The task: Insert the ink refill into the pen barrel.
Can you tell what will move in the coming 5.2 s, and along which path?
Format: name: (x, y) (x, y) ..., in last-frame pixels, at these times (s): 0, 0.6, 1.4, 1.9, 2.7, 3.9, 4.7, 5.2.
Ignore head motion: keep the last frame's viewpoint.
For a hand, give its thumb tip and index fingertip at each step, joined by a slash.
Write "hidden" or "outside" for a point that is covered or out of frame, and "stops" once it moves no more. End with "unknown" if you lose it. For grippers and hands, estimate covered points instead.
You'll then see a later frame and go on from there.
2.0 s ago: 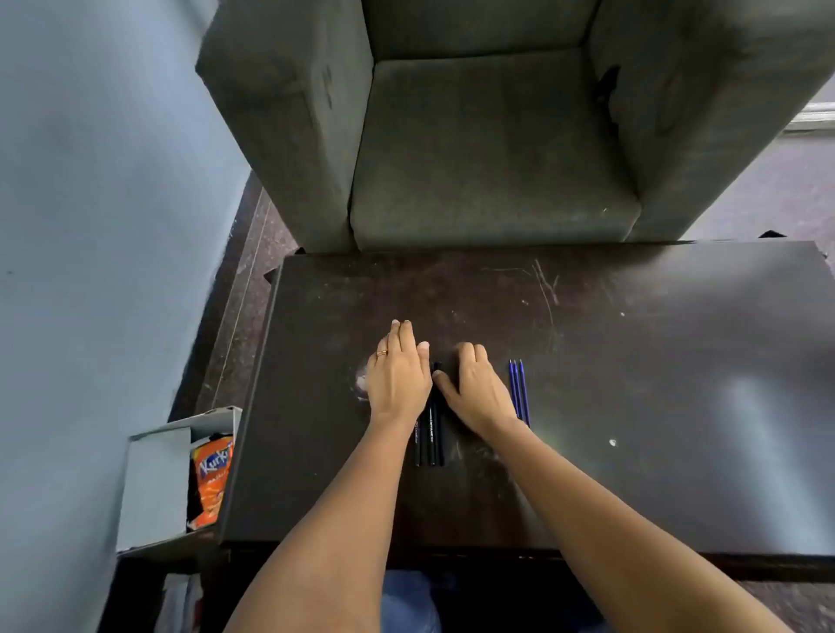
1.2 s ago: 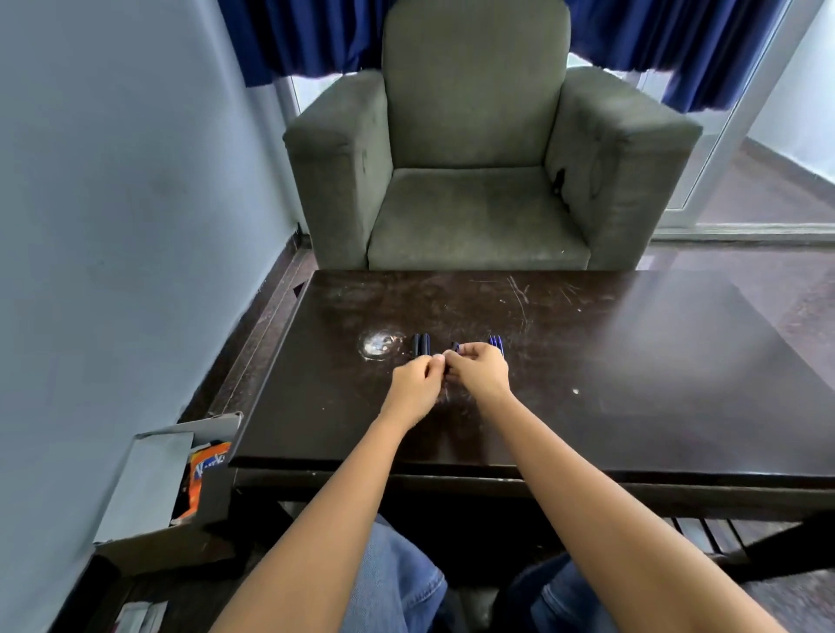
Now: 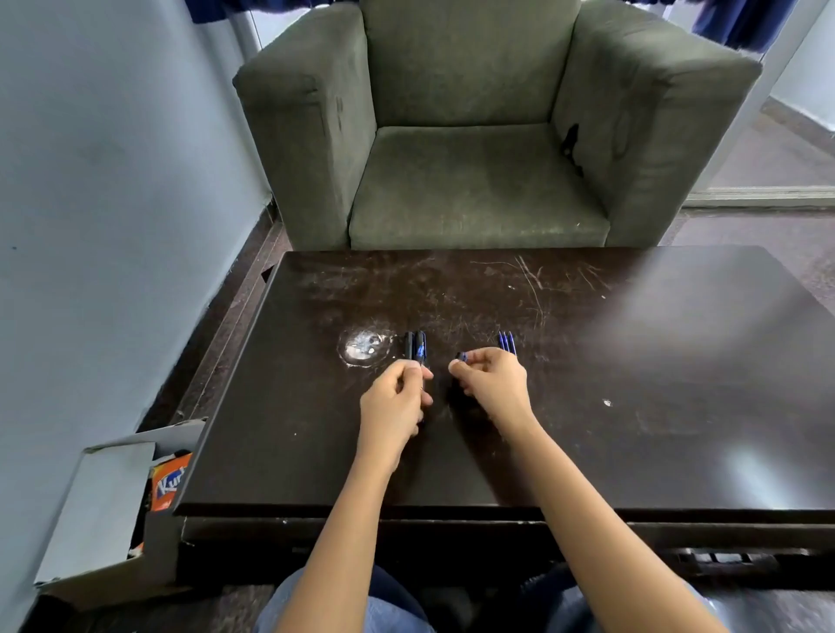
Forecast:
black pen barrel: (416, 375) (427, 371) (440, 363) (437, 360) (431, 360) (427, 367) (418, 369) (417, 364)
black pen cap: (462, 360) (456, 386) stops
blue-tipped pen grip section: (420, 351) (451, 338) (457, 324) (452, 329) (447, 328) (483, 306) (445, 347) (448, 347)
blue ink refill: hidden hidden hidden hidden hidden (440, 340) (426, 340) (425, 324)
left hand: (413, 365)/(434, 375) (436, 358)/(446, 377) (446, 339)/(461, 370) (442, 347)/(461, 368) (438, 347)/(459, 364) (431, 352)/(455, 361) (419, 352)/(442, 353) (419, 350)/(440, 353)
right hand: (452, 362)/(459, 364) (435, 336)/(447, 364) (446, 324)/(452, 352) (444, 336)/(436, 329) (435, 336)/(431, 337) (480, 311)/(483, 304) (452, 325)/(448, 334) (427, 320)/(424, 316)

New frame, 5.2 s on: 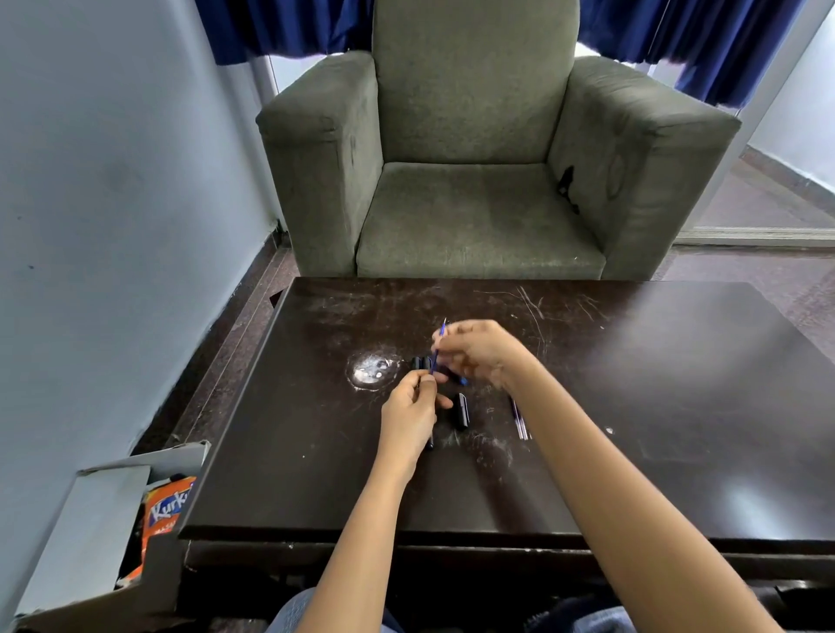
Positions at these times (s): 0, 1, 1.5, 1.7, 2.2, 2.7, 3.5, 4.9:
blue-tipped pen grip section: (457, 376) (457, 376) (457, 376) (457, 376) (457, 376) (457, 376) (457, 376) (496, 323)
blue ink refill: (437, 348) (442, 333) (450, 335) stops
blue ink refill: (524, 365) (524, 365) (524, 365) (524, 365) (528, 398) (521, 351) (504, 337) (462, 348)
left hand: (429, 375)/(449, 377) (423, 371)/(446, 374) (434, 370)/(455, 375) (435, 376)/(457, 379) (433, 379)/(455, 377) (439, 372)/(460, 372) (447, 379)/(464, 372) (438, 373)/(448, 364)
right hand: (436, 345)/(433, 341) (432, 331)/(429, 329) (503, 360)/(521, 362) (503, 389)/(528, 389) (505, 390)/(529, 395) (515, 342)/(508, 356) (497, 336)/(487, 341) (490, 327)/(494, 319)

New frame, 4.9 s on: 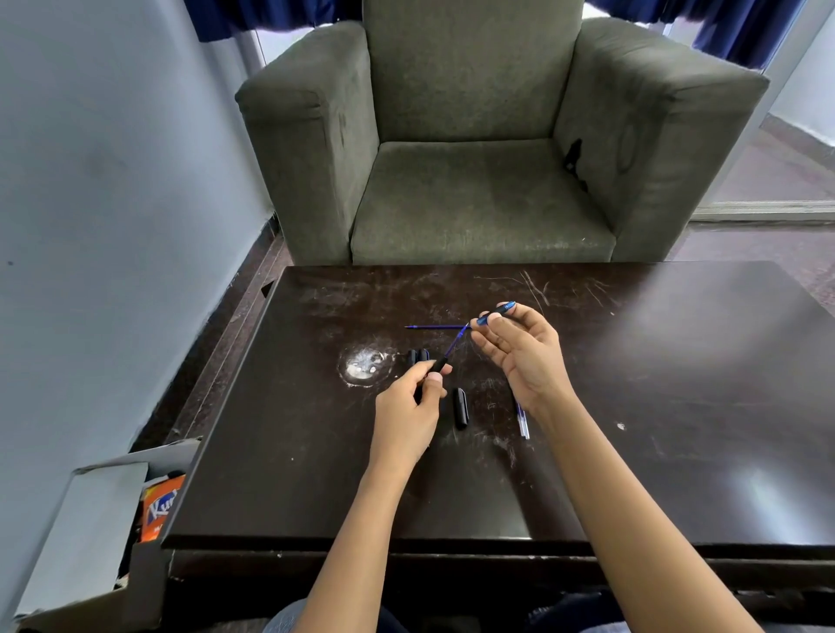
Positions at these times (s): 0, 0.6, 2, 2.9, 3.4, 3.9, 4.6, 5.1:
blue-tipped pen grip section: (496, 313) (486, 316) (461, 333) (461, 333) (461, 333) (462, 340) (466, 342) (459, 342)
left hand: (433, 368)/(444, 358) (436, 369)/(443, 358) (427, 362)/(445, 374) (442, 371)/(433, 358) (430, 363)/(437, 359) (438, 374)/(437, 360) (439, 365)/(442, 368) (432, 364)/(428, 354)
right hand: (490, 318)/(494, 309) (480, 322)/(483, 309) (457, 338)/(461, 327) (453, 341)/(461, 332) (452, 343)/(460, 333) (453, 341)/(450, 335) (448, 339)/(463, 354) (451, 345)/(443, 337)

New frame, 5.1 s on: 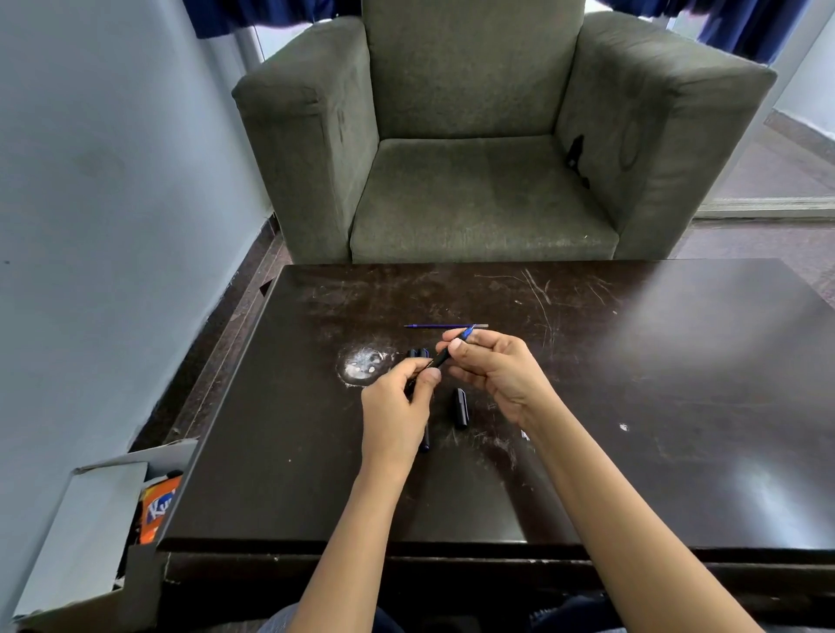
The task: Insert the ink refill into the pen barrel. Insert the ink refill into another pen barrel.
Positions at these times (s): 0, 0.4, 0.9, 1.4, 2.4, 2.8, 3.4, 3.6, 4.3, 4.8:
black pen barrel: (420, 377) (410, 375) (414, 377) (421, 378) (467, 375) (474, 388) (480, 396) (479, 397) (484, 430) (484, 430)
black pen cap: (461, 407) (461, 407) (486, 340) (471, 340) (488, 345) (480, 341) (476, 359) stops
black pen barrel: (425, 428) (425, 428) (425, 428) (425, 428) hidden hidden hidden hidden (429, 397) (428, 389)
left hand: (431, 364)/(427, 353) (419, 364)/(418, 357) (421, 369)/(424, 363) (431, 370)/(430, 363) (436, 382)/(441, 376) (443, 388)/(449, 381) (425, 379)/(428, 373) (423, 377)/(426, 373) (389, 379)/(398, 365) (425, 369)/(439, 374)
right hand: (450, 345)/(442, 336) (444, 366)/(462, 361) (498, 328)/(504, 330) (479, 326)/(483, 321) (467, 365)/(475, 365) (472, 367)/(476, 374) (470, 381)/(487, 379) (473, 381)/(490, 383) (428, 400)/(444, 395) (426, 404)/(430, 407)

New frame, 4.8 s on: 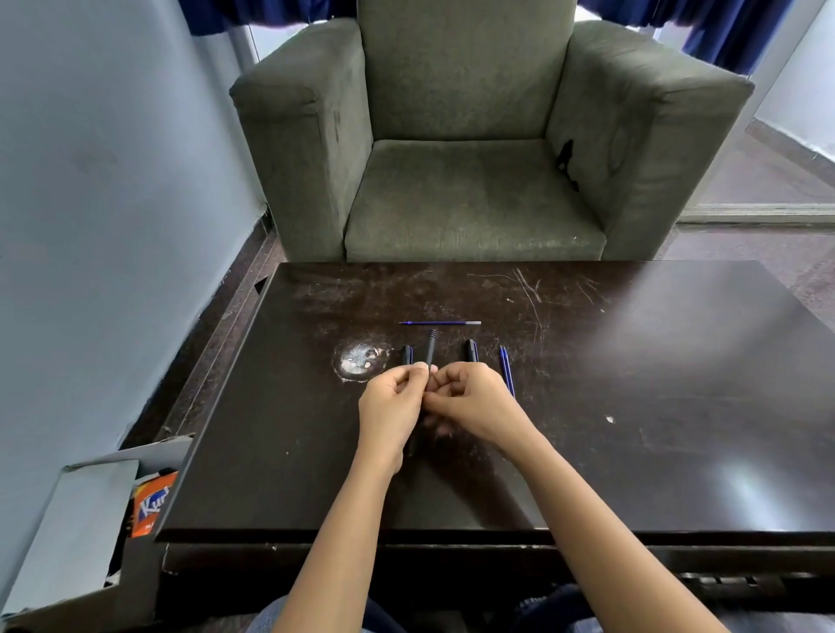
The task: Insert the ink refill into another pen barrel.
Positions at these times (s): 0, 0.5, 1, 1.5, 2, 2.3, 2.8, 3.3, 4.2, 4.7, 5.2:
black pen barrel: (425, 378) (424, 378) (415, 383) (407, 376) (422, 385) (430, 379) (417, 378) (416, 378) (415, 378) (409, 384) (403, 379)
black pen cap: (432, 345) (450, 351) (444, 346) (437, 386) (443, 394) stops
blue-tipped pen grip section: hidden hidden hidden (418, 347) (449, 352) (450, 342) (433, 345) (433, 348) (437, 344) (487, 315) (449, 378)
left hand: (420, 364)/(433, 368) (434, 368)/(439, 378) (425, 369)/(435, 386) (400, 372)/(419, 377) (430, 368)/(433, 396) (435, 360)/(441, 398) (418, 357)/(436, 393) (417, 359)/(436, 391) (426, 360)/(437, 362) (415, 366)/(435, 372) (408, 363)/(429, 367)
right hand: (421, 397)/(425, 399) (437, 349)/(439, 371) (446, 343)/(430, 339) (424, 391)/(446, 389) (427, 341)/(452, 381) (437, 337)/(446, 371) (432, 346)/(429, 337) (434, 353)/(425, 342) (433, 345)/(425, 338) (488, 316)/(488, 303) (452, 377)/(459, 371)

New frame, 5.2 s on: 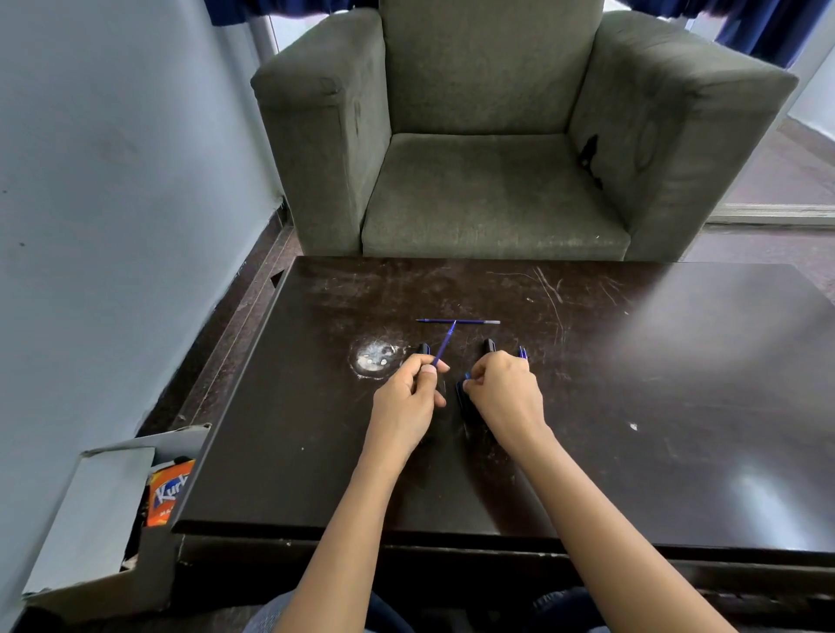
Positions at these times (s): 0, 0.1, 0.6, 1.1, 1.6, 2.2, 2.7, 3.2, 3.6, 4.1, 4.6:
blue-tipped pen grip section: (468, 378) (472, 384) (484, 387) stops
blue ink refill: (441, 348) (439, 348) (459, 308) (455, 306) (454, 317) (455, 316) (464, 318) stops
blue ink refill: (531, 403) (531, 403) (531, 403) (531, 403) (531, 403) (531, 403) (531, 403) (543, 391) (532, 305) (503, 312) (455, 337)
right hand: (471, 377)/(477, 372) (480, 361)/(477, 364) (460, 299)/(456, 301) (457, 307)/(444, 307) (454, 316)/(447, 313) (463, 315)/(447, 309) (529, 361)/(558, 366) (526, 377)/(545, 382) (529, 302)/(518, 308) (506, 308)/(493, 313) (478, 359)/(474, 350)

